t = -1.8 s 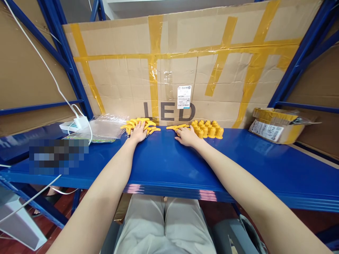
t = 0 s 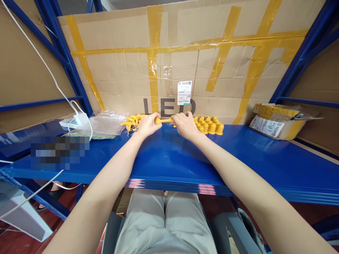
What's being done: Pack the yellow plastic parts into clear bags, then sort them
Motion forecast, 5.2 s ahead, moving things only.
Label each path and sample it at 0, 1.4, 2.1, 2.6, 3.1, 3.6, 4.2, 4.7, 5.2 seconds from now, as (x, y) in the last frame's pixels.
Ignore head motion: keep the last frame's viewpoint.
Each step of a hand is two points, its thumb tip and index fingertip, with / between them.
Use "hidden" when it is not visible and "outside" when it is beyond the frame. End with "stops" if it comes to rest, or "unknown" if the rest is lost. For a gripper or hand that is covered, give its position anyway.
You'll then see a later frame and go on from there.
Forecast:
yellow plastic bent spout: (162, 121) (165, 126) (158, 121) (137, 112) (135, 115) (137, 114) hidden hidden hidden
yellow plastic cap base: hidden (175, 125) (183, 117) hidden hidden hidden hidden hidden hidden
left hand: (159, 124)/(160, 119) (162, 130)/(162, 128) (156, 125)/(156, 123) (141, 120)/(143, 115) (144, 122)/(141, 116) (145, 123)/(142, 116) (146, 129)/(146, 117) (145, 127)/(148, 117) unknown
right hand: (173, 121)/(172, 121) (174, 126)/(174, 123) (183, 118)/(184, 118) (213, 121)/(213, 118) (211, 129)/(209, 127) (209, 131)/(208, 130) (212, 129)/(209, 130) (185, 124)/(186, 123) (183, 132)/(183, 127)

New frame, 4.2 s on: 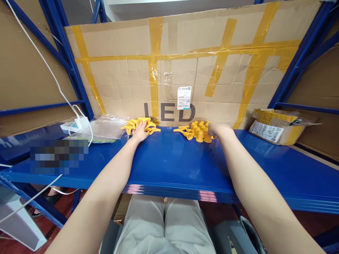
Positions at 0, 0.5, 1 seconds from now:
right hand: (212, 134)/(209, 134) (185, 128)/(186, 127) (183, 136)/(183, 132)

